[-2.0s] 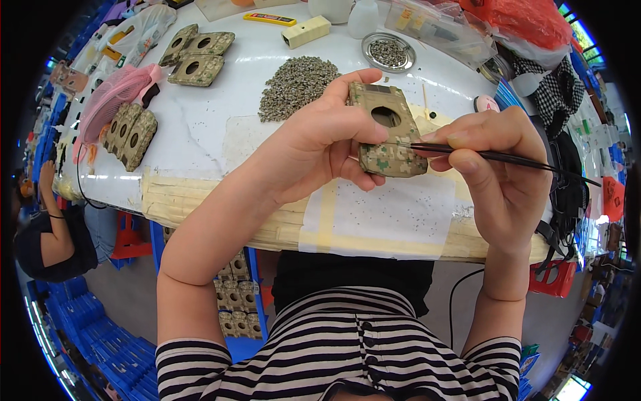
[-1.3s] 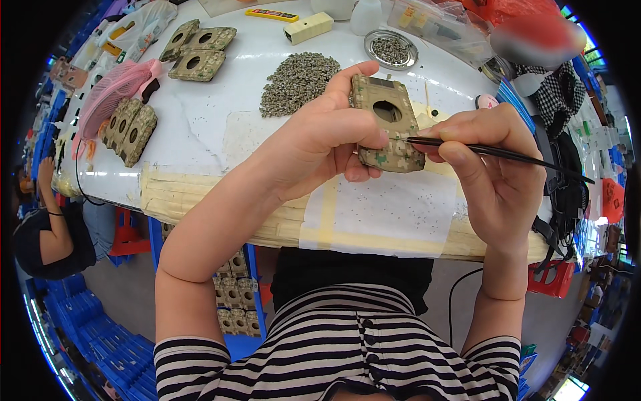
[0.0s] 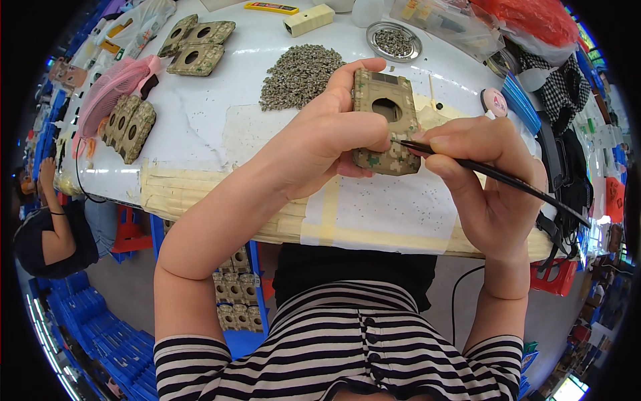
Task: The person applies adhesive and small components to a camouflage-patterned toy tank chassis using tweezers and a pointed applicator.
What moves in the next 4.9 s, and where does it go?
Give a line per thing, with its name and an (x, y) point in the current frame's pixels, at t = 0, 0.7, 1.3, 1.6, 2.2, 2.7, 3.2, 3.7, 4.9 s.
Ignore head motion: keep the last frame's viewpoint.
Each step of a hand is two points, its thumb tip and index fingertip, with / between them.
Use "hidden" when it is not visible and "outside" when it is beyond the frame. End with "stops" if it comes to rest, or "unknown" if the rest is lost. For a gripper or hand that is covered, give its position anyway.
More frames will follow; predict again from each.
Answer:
black tweezers: (495, 174) (498, 150) (496, 151) (496, 151) (495, 153) (494, 154) (513, 163) (508, 173) (506, 178)
left hand: (377, 139)/(384, 73) (372, 125)/(384, 77) (372, 125)/(385, 79) (374, 123)/(385, 77) (372, 123)/(386, 78) (376, 124)/(390, 80) (378, 131)/(377, 59) (393, 136)/(377, 20) (386, 139)/(376, 26)
right hand: (427, 163)/(442, 151) (452, 147)/(458, 131) unknown

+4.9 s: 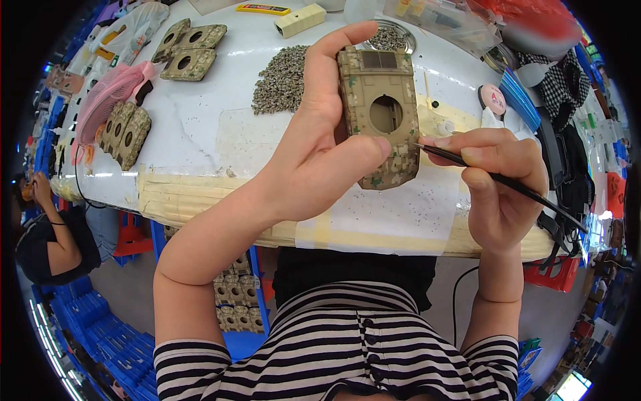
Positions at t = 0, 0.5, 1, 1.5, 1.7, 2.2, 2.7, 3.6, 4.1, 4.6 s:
camouflage toy tank chassis: (381, 119) (389, 116) (397, 138) (397, 138) (394, 137) (395, 135) (391, 133) (383, 133) (383, 139) (384, 140)
black tweezers: (503, 179) (475, 227) (490, 213) (492, 197) (490, 197) (525, 173) (507, 164) (525, 168) (503, 154) (512, 152)
wooden-handled needle applicator: hidden (457, 132) (457, 132) (457, 132) (457, 132) (457, 132) (457, 132) (473, 143) (450, 141) (461, 138)
left hand: (376, 141)/(364, 25) (393, 112)/(407, 93) (408, 127)/(417, 140) (406, 129)/(412, 138) (407, 127)/(408, 139) (402, 111)/(411, 127) (405, 119)/(405, 131) (378, 100)/(387, 114) (377, 102)/(387, 118) (379, 104)/(388, 122)
right hand: (461, 176)/(471, 151) (430, 209)/(464, 197) (433, 203)/(475, 180) (434, 186)/(467, 163) (432, 182)/(465, 162) (489, 165)/(503, 137) (478, 131)/(481, 121) (497, 138)/(478, 127) (469, 128)/(451, 128) (485, 122)/(465, 124)

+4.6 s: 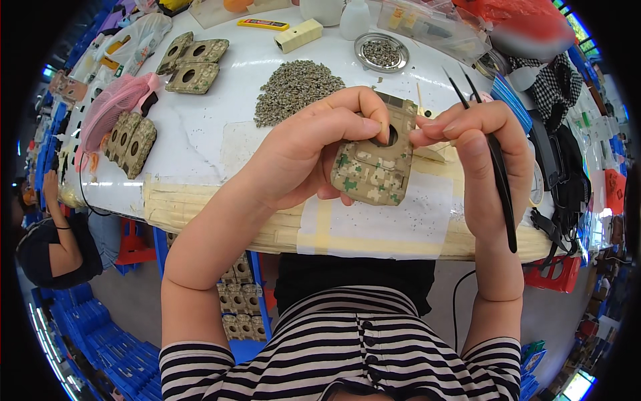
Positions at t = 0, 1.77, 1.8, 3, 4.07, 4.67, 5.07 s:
black tweezers: (495, 154) (495, 156) (495, 156) (492, 178) stops
left hand: (370, 117)/(379, 133) (387, 147)/(390, 146) (387, 146)/(390, 145) (382, 132)/(387, 136) unknown
right hand: (468, 128)/(451, 131) (465, 144)/(440, 136) unknown

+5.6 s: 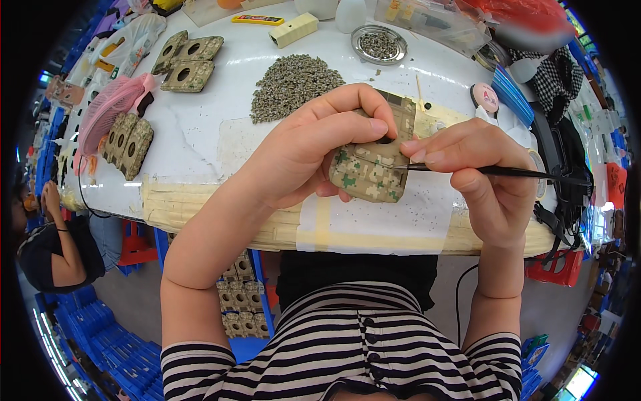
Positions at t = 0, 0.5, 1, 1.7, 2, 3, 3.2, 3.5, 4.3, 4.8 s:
camouflage toy tank chassis: (374, 148) (373, 137) (364, 117) (372, 128) (372, 128) (370, 126) (365, 120) stops
black tweezers: (491, 170) (534, 163) (471, 149) (484, 145) (478, 146) (516, 158) (481, 155) (514, 186) (484, 223) (480, 226)
wooden-handled needle applicator: hidden (446, 129) (436, 128) (431, 131) (425, 131) (474, 127) (447, 125) stops
left hand: (381, 117)/(388, 127) (370, 109)/(381, 117) (352, 91)/(367, 98) (367, 97)/(378, 106) (367, 98)/(378, 107) (361, 98)/(374, 105) (355, 92)/(371, 99) (351, 87)/(367, 93) (348, 83)/(368, 94) (349, 89)/(358, 93)
right hand: (456, 179)/(435, 160) (515, 144)/(492, 121) (446, 132)/(456, 122) (452, 121)/(442, 120) (446, 123)/(435, 122) (488, 121)/(491, 123) (455, 124)/(465, 120) (504, 175)/(507, 134) (469, 216)/(455, 214) (460, 218)/(450, 218)

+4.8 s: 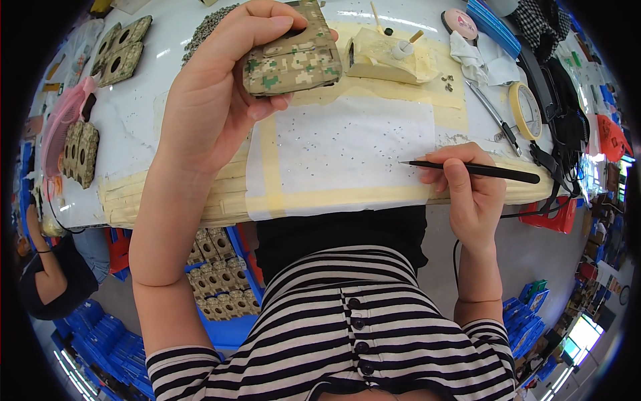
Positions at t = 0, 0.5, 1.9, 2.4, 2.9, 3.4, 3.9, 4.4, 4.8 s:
camouflage toy tank chassis: (294, 49) (297, 51) (298, 50) (298, 49) (299, 49) (303, 59) (305, 66) stops
black tweezers: (472, 168) (471, 169) (457, 217) (439, 227) (466, 213) (504, 192) (481, 25) (462, 22) (458, 23)
left hand: (272, 19)/(287, 22) (271, 12)/(300, 20) (276, 21)/(291, 22) (274, 21)/(292, 22) (275, 21)/(293, 21) (287, 26)/(316, 29) (302, 35)/(322, 38) stops
right hand: (446, 160)/(433, 161) (447, 160)/(433, 161) (422, 206)/(429, 182) (400, 215)/(417, 190) unknown

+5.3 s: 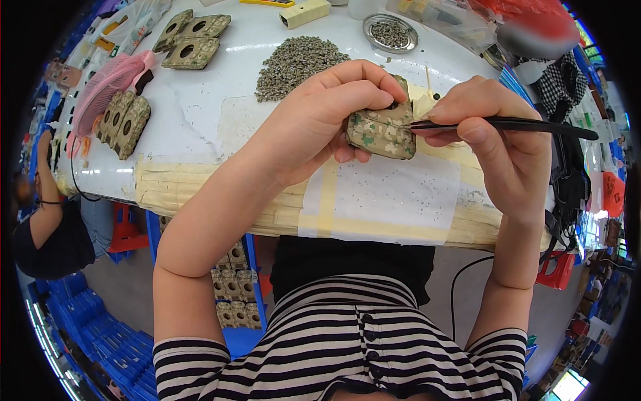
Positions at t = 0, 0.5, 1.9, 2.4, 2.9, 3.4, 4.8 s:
camouflage toy tank chassis: (385, 118) hidden (384, 120) (383, 120) (383, 121) (381, 95) (380, 88)
black tweezers: (500, 123) (498, 119) (496, 121) (494, 120) (494, 119) (497, 195) (452, 213)
right hand: (461, 124)/(439, 117) (462, 119)/(438, 115) (462, 120)/(438, 116) (464, 118)/(438, 116) (465, 119)/(438, 116) (442, 181)/(455, 136) (400, 189)/(426, 161)

